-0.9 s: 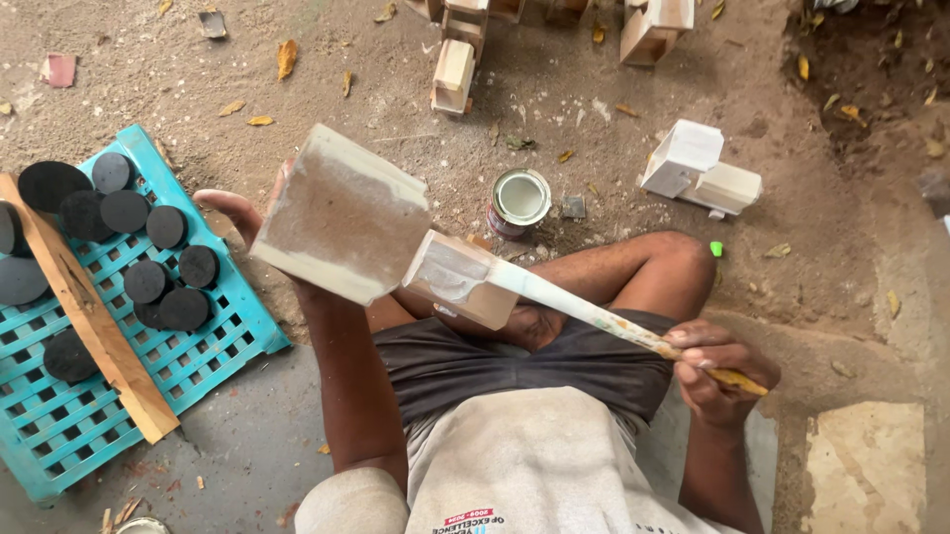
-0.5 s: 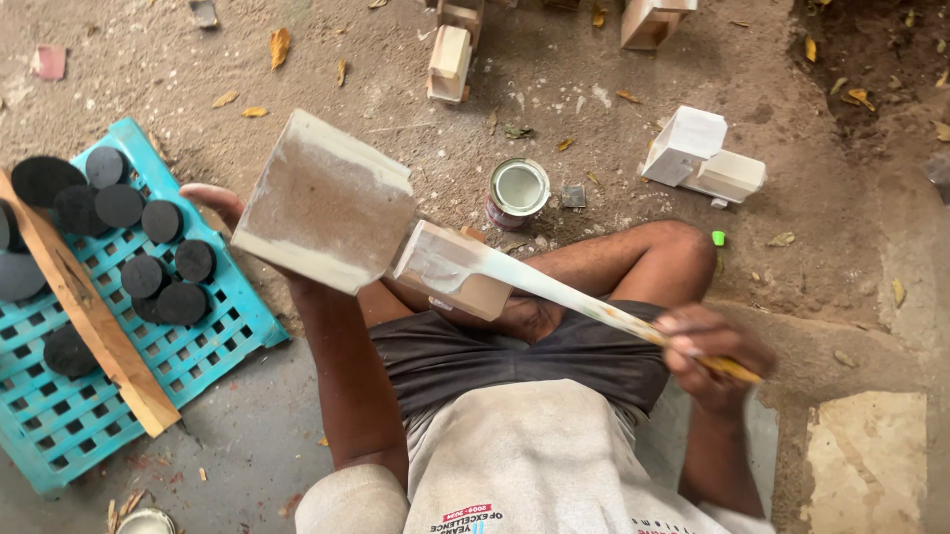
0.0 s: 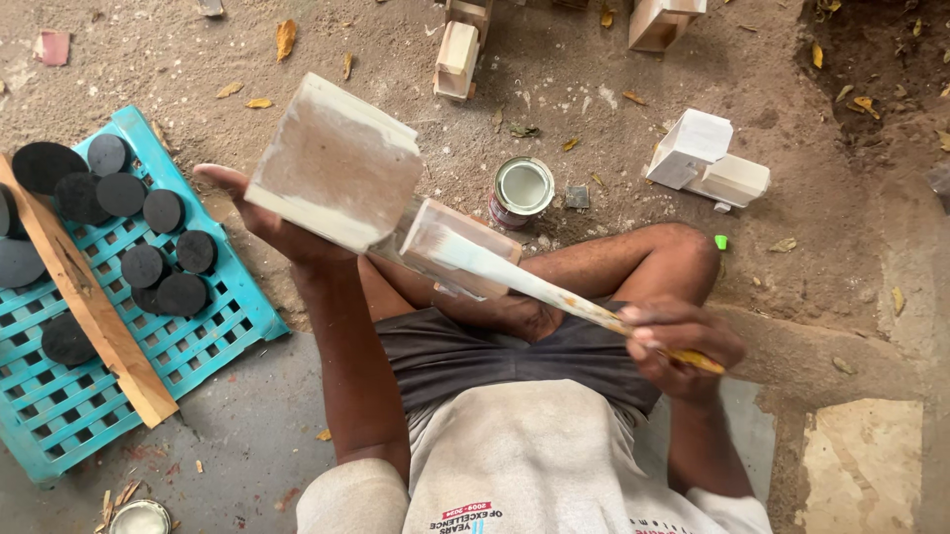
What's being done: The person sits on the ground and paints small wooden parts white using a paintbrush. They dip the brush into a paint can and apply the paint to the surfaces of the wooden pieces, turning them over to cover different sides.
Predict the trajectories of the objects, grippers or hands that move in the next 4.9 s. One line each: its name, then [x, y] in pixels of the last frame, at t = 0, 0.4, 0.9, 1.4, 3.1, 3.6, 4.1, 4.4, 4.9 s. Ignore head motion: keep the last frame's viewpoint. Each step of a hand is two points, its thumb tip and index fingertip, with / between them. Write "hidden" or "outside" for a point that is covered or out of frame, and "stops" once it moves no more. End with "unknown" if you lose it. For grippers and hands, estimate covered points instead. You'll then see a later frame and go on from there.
wooden toy truck with white primer: [371, 196] [387, 190] [384, 184] [376, 180] [352, 223] [361, 206] [374, 195] [368, 189] [375, 178]
long paintbrush with yellow handle: [572, 304] [598, 310] [616, 319] [630, 326] [571, 284] [574, 298] [575, 307] [620, 328] [571, 301]
left hand: [245, 201]/[211, 163] [235, 190]/[264, 139] [221, 175]/[320, 121] [218, 178]/[309, 124] [275, 180]/[237, 154] [271, 194]/[239, 179] [256, 195]/[244, 161] [230, 192]/[278, 143] [225, 178]/[324, 122]
right hand: [649, 348]/[652, 341] [670, 362]/[680, 355] [672, 366]/[677, 357] [683, 365]/[686, 361] [640, 316]/[643, 311] [648, 339]/[653, 332] [648, 350]/[651, 343] [677, 366]/[684, 361] [617, 346]/[620, 338]

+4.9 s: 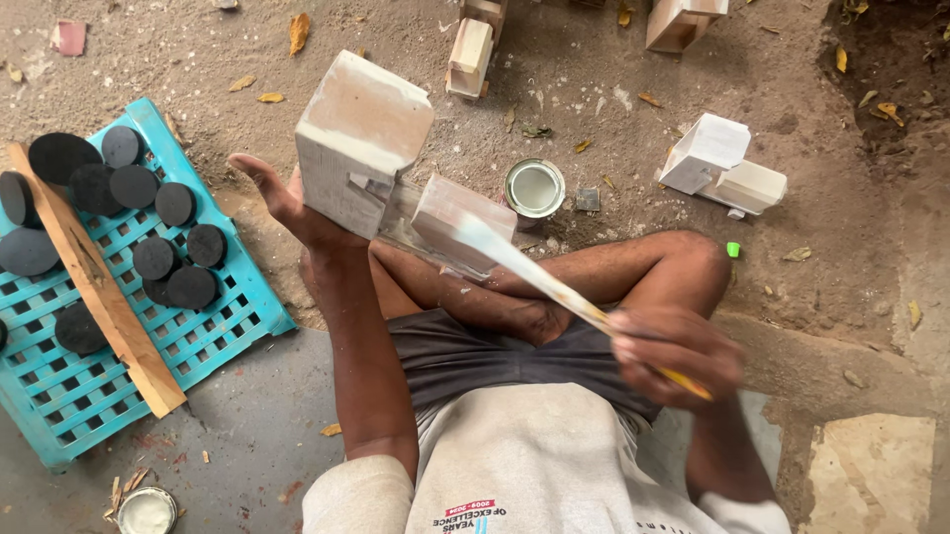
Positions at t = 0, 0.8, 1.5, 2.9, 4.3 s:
wooden toy truck with white primer: [386, 175] [393, 174] [393, 174] [335, 175] [338, 185]
long paintbrush with yellow handle: [579, 306] [584, 325] [523, 298] [552, 309] [606, 300]
left hand: [237, 172]/[336, 118] [268, 168]/[348, 140] [273, 170]/[350, 136] [243, 189]/[277, 152] [254, 197]/[284, 165]
right hand: [624, 352]/[627, 344] [612, 374]/[619, 368] [562, 355]/[558, 340] [589, 369]/[600, 359] [663, 313]/[665, 309]

